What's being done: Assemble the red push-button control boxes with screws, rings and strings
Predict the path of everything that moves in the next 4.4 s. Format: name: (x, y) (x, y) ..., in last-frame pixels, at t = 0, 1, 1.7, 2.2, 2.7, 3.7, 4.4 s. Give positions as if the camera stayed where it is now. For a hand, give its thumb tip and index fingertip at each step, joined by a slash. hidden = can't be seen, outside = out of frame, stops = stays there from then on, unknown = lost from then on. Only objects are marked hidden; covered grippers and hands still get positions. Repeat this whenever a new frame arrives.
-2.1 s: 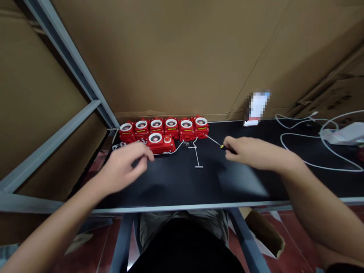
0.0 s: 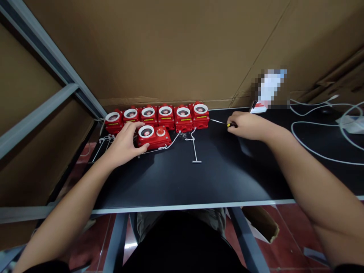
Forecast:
red push-button control box: (154, 137) (149, 125) (109, 102) (92, 87) (60, 59) hidden (165, 156)
metal T-shaped key: hidden hidden (124, 152) (116, 176) (102, 215) (174, 153) (195, 150)
white string: hidden hidden (127, 156) (115, 163) (97, 176) (141, 137) (188, 151)
left hand: (147, 143)/(144, 127) (143, 139)/(134, 117) (102, 125)/(118, 105) unknown
right hand: (228, 130)/(230, 130) (223, 123)/(225, 122) (206, 134)/(202, 133) (166, 158)/(161, 146) (170, 153)/(166, 135) (167, 164)/(175, 175) (196, 151)/(202, 159)

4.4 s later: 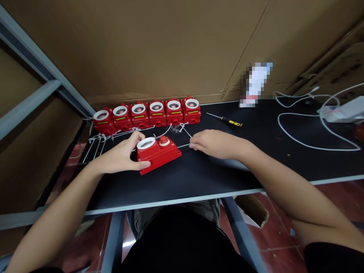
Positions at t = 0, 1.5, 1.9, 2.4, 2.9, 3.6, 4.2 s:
red push-button control box: (158, 152) (161, 154) (160, 151) (156, 147) (140, 163) stops
metal T-shaped key: (188, 145) (172, 159) (173, 159) (195, 143) (183, 145) (174, 154) hidden
white string: (181, 146) (160, 165) (164, 163) (177, 151) (162, 162) (163, 154) (169, 161)
left hand: (154, 165)/(144, 146) (161, 162)/(158, 141) (168, 178)/(164, 168) (152, 161)/(168, 156) (147, 155)/(154, 154) (171, 157)/(163, 154) (182, 166)/(177, 168)
right hand: (188, 146)/(195, 154) (175, 157)/(180, 165) (174, 155)/(179, 165) (189, 142)/(196, 155) (183, 141)/(189, 152) (173, 155)/(179, 163) (175, 168)/(175, 159)

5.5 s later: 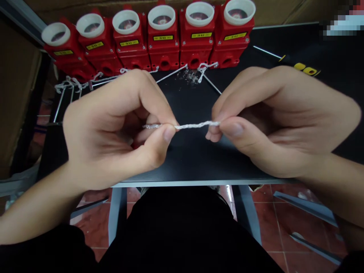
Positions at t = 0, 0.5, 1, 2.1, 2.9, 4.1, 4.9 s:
red push-button control box: (126, 132) (126, 132) (126, 132) (126, 132) (119, 128) (144, 134) (148, 137)
metal T-shaped key: hidden (173, 154) (190, 123) (256, 84) (253, 87) (264, 80) (264, 80)
white string: (188, 126) (192, 129) (163, 120) (144, 134) (141, 131) (170, 138) (181, 132)
left hand: (179, 133)/(176, 144) (188, 135)/(187, 135) (174, 125)/(185, 118) (152, 105)/(161, 114) (122, 143)/(137, 111) (157, 151)/(155, 121) (154, 156)/(161, 130)
right hand: (204, 130)/(213, 138) (216, 97)/(211, 101) (181, 138)/(179, 128) (263, 81)/(241, 91) (251, 69)/(240, 76) (180, 140)/(173, 132) (175, 120)/(177, 126)

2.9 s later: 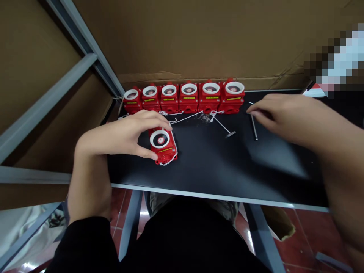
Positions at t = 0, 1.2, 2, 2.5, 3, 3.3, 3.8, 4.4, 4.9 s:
black and yellow screwdriver: (283, 113) (283, 113) (283, 113) (283, 113) (283, 113) (283, 113) (297, 114) (279, 135) (265, 137)
red push-button control box: (163, 144) (175, 150) (178, 152) (173, 143) (174, 141) (175, 141) (176, 139) (180, 134) (181, 134)
white string: (174, 148) (190, 157) (199, 153) (211, 167) (200, 157) stops
left hand: (161, 154)/(173, 135) (183, 163)/(182, 143) (180, 167)/(186, 149) (180, 157)/(172, 138) (179, 156)/(179, 135) (182, 154)/(180, 135) (179, 154)/(181, 132) (186, 152)/(187, 119) (185, 154)/(194, 119)
right hand: (251, 115)/(244, 118) (198, 159)/(192, 153) (196, 144)/(196, 148) (228, 165)/(265, 173) unknown

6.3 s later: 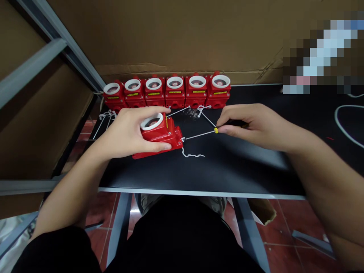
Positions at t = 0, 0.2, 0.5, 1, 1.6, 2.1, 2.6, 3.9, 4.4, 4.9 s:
black and yellow screwdriver: (229, 127) (226, 126) (228, 131) (211, 143) (206, 146) (207, 144) (207, 143) (209, 145) stops
red push-button control box: (159, 134) (158, 133) (158, 132) (156, 139) (158, 146) (159, 143) (160, 141) (163, 141) stops
small silver screw: (183, 140) (183, 140) (183, 137) hidden hidden hidden (174, 144) (176, 145) stops
left hand: (171, 145)/(169, 114) (169, 145)/(169, 115) (170, 143)/(169, 113) (161, 152)/(162, 129) (159, 156)/(173, 155) (161, 152)/(166, 147) (162, 147)/(171, 134) (165, 148)/(170, 138) stops
right hand: (212, 133)/(219, 135) (211, 137)/(217, 132) (208, 137)/(214, 135) (200, 146)/(203, 146) (197, 148)/(198, 152) (196, 148)/(196, 145) (199, 148)/(199, 142) (200, 149)/(200, 148) (199, 150)/(194, 148) (198, 148)/(198, 151)

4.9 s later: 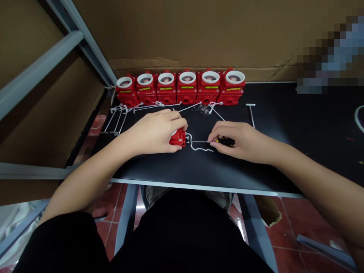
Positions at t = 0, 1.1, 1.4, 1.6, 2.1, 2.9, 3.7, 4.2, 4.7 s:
black and yellow screwdriver: (225, 141) (223, 129) (215, 130) (203, 131) (224, 118) (285, 98) (306, 82) (346, 72) (285, 94)
red push-button control box: (174, 136) (164, 132) (171, 135) (170, 134) (169, 133) (168, 133) (166, 131) stops
white string: (195, 149) (195, 149) (195, 149) (195, 149) (195, 149) (195, 149) (245, 106) (284, 87) (276, 113)
small silver screw: (188, 142) (186, 138) (185, 137) (186, 136) (209, 127) (264, 113) stops
left hand: (176, 143)/(181, 133) (188, 134)/(186, 136) (175, 141)/(177, 127) (169, 142)/(174, 130) (169, 141)/(173, 129) (170, 142)/(176, 126) (164, 142)/(170, 117) stops
right hand: (209, 144)/(208, 146) (211, 133)/(212, 141) (197, 137)/(193, 136) (188, 136)/(187, 135) (207, 130)/(209, 129) (266, 115)/(270, 110) (261, 92)/(263, 95) (308, 88)/(307, 90) (265, 107)/(275, 106)

